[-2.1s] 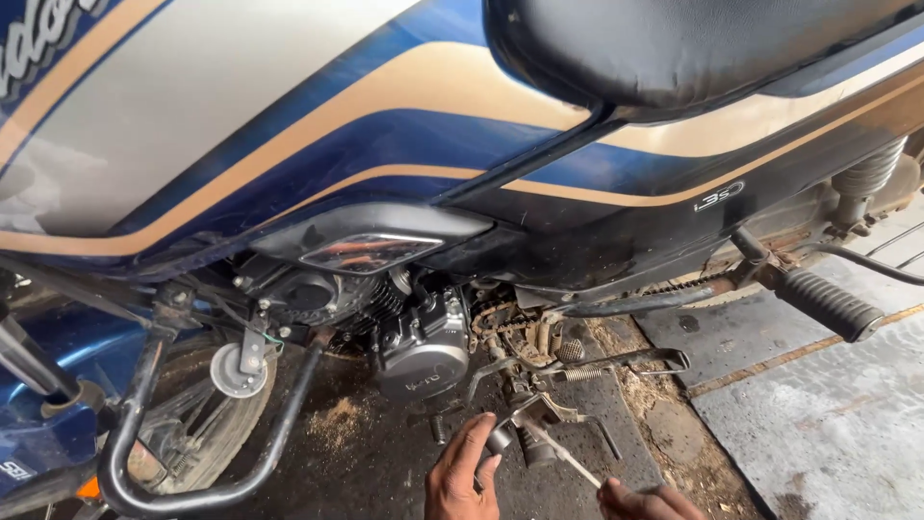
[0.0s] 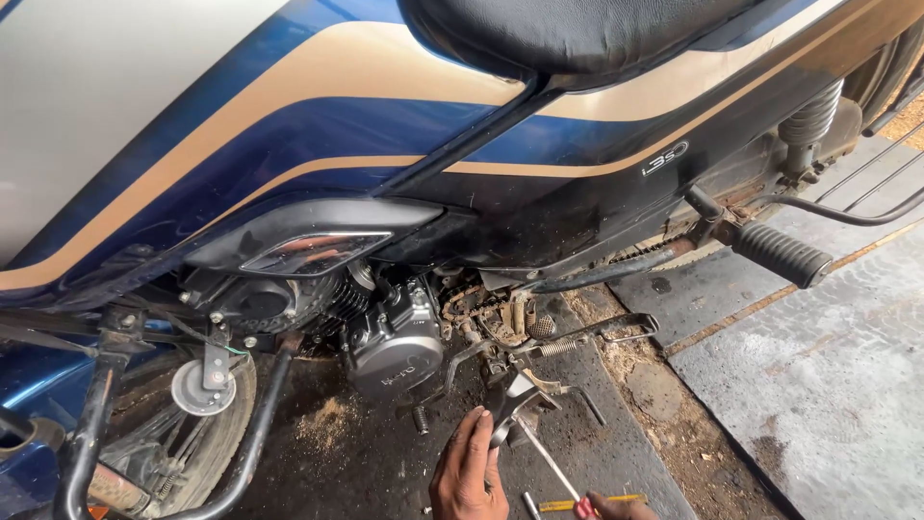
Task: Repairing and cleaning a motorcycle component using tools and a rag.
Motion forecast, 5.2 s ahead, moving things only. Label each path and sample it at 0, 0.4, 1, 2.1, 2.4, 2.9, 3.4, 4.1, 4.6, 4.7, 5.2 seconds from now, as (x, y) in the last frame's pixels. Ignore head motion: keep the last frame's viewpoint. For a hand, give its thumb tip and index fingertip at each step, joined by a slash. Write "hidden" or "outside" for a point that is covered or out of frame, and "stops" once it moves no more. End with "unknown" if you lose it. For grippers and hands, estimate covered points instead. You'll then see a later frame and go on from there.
metal sprocket cover: (514, 403) (519, 406) (508, 403) (502, 394) (501, 396) (499, 397) (500, 395) (501, 417) (492, 414) (491, 421) (474, 401)
red-handled screwdriver: hidden (579, 485) (596, 465) (585, 454) (581, 465) (583, 463) (566, 475) (578, 473) (576, 477) (584, 493) (624, 487)
left hand: (491, 450)/(485, 414) (492, 454)/(486, 415) (491, 454)/(485, 414) (482, 439)/(468, 402) (482, 440)/(469, 402) (481, 440)/(465, 401) (481, 439)/(465, 401) (473, 449)/(468, 414) (465, 453)/(467, 419) (465, 457)/(466, 422) (458, 439)/(450, 402)

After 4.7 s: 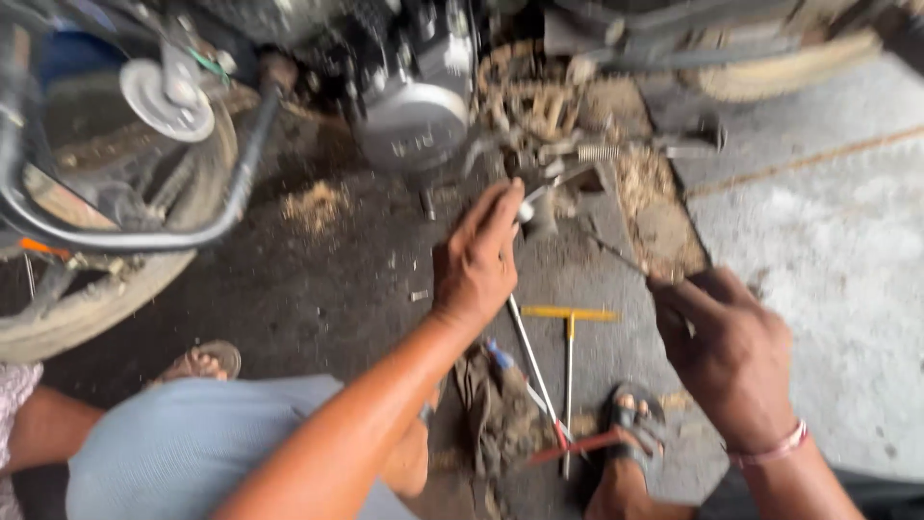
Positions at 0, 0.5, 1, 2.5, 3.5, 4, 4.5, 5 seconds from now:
metal sprocket cover: (549, 188) (535, 160) (531, 146) (573, 157) (561, 153) (561, 152) (589, 154) (597, 177)
red-handled screwdriver: (645, 274) (693, 276) (655, 227) (623, 220) (642, 205) (641, 195) (654, 220) (672, 242)
left hand: (506, 225)/(520, 182) (502, 203)/(504, 155) (490, 171)/(497, 115) (530, 177)/(532, 111) (529, 175)/(525, 111) (526, 175)/(525, 113) (549, 187)/(547, 126) (558, 207)/(554, 164)
right hand: (656, 290)/(656, 292) (678, 292)/(676, 270) (670, 276)/(669, 241) (642, 232)/(623, 236) (644, 230)/(649, 205) (644, 227)/(653, 205) (665, 241)/(663, 230) (683, 251)/(694, 258)

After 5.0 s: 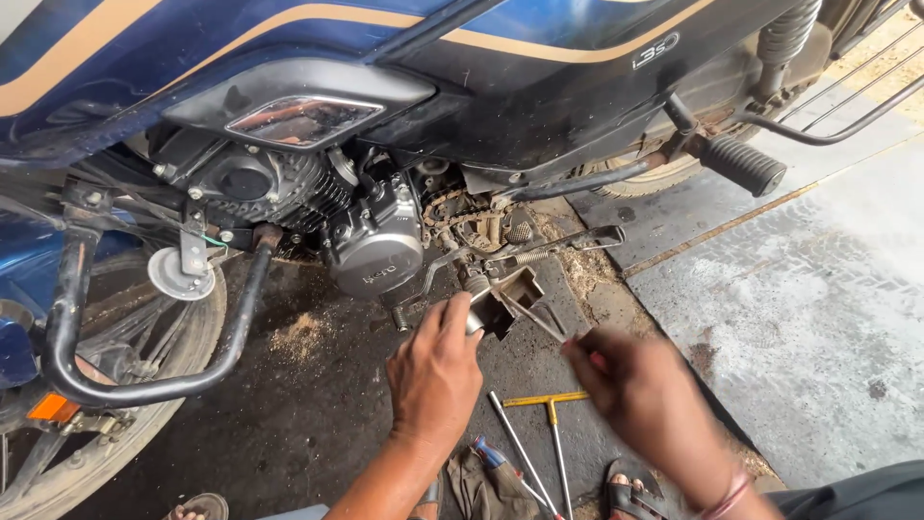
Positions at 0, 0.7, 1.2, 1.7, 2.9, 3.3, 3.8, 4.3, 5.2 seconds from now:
metal sprocket cover: (500, 300) (484, 297) (479, 293) (484, 292) (486, 295) (483, 294) (484, 295) (481, 291) (478, 287)
red-handled screwdriver: (564, 341) (552, 334) (556, 317) (558, 310) (551, 316) (548, 317) (559, 312) (549, 321) (550, 321)
left hand: (477, 328)/(466, 297) (463, 325)/(447, 285) stops
right hand: (571, 347)/(586, 350) (558, 359)/(562, 349) (558, 343)/(560, 329) (552, 335)/(557, 314) (559, 335)/(563, 313) (559, 334)/(563, 313) (560, 335)/(563, 314) (557, 339)/(553, 318) (562, 343)/(564, 321)

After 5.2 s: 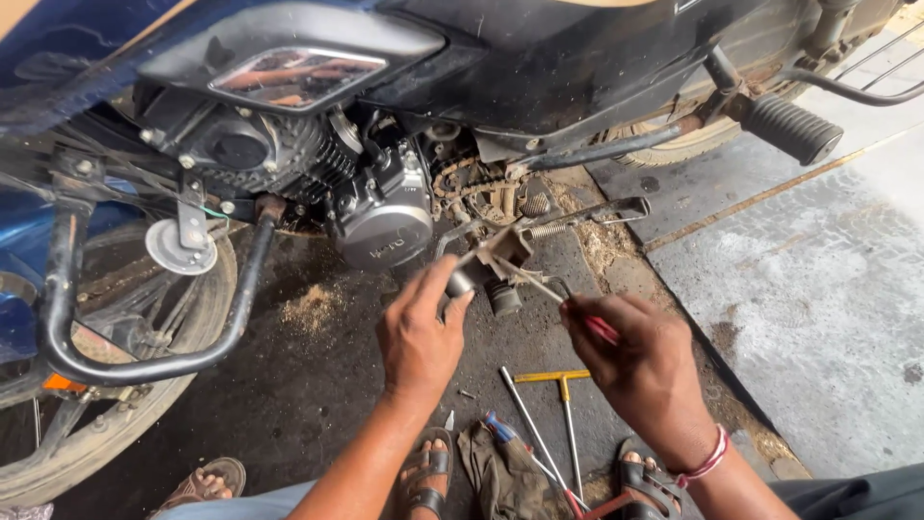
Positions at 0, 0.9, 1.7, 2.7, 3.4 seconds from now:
metal sprocket cover: (487, 263) (495, 270) (486, 274) (372, 244) (413, 334)
red-handled screwdriver: (563, 300) (601, 340) (583, 321) (569, 344) (621, 257)
left hand: (469, 295)/(450, 257) (470, 303)/(460, 268) (465, 304)/(452, 269) (440, 289)/(428, 261) (388, 354)/(381, 292)
right hand: (575, 324)/(577, 301) (587, 352)/(598, 349) (590, 344)/(591, 334) (579, 355)/(579, 348) (627, 266)/(624, 281)

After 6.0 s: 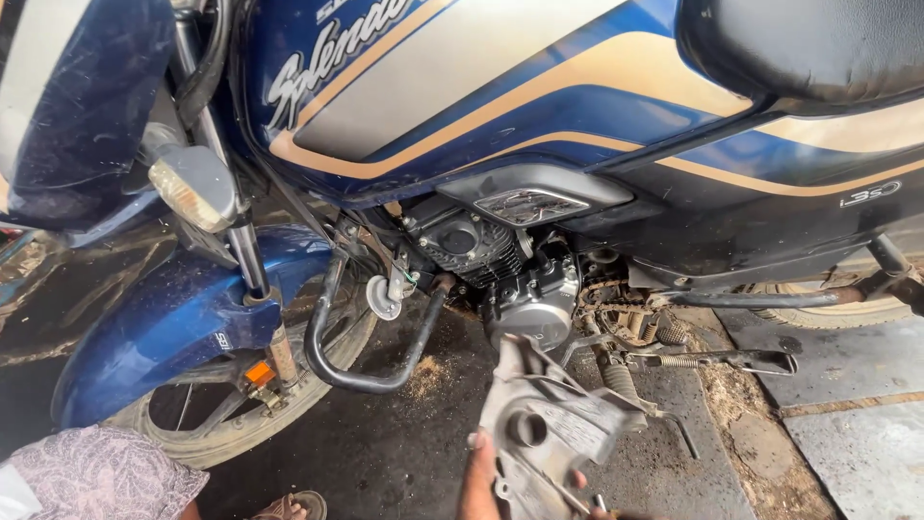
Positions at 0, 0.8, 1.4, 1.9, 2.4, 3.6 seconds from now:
red-handled screwdriver: hidden (595, 511) outside outside outside (619, 515)

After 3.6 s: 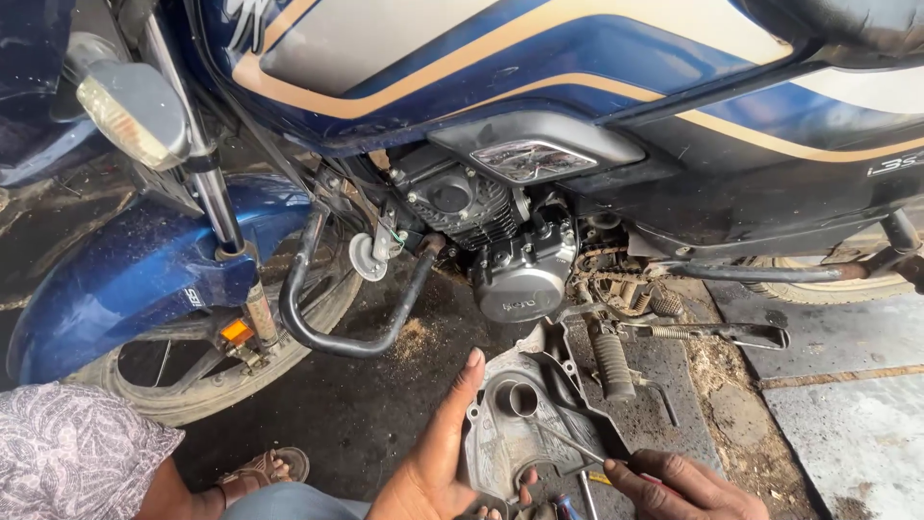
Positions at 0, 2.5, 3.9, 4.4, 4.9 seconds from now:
metal sprocket cover: (534, 416) (554, 378) hidden (533, 401) hidden
red-handled screwdriver: (599, 459) hidden (586, 431) (603, 445) (621, 443)
left hand: (470, 354)/(535, 382) (562, 438)/(535, 354) unknown

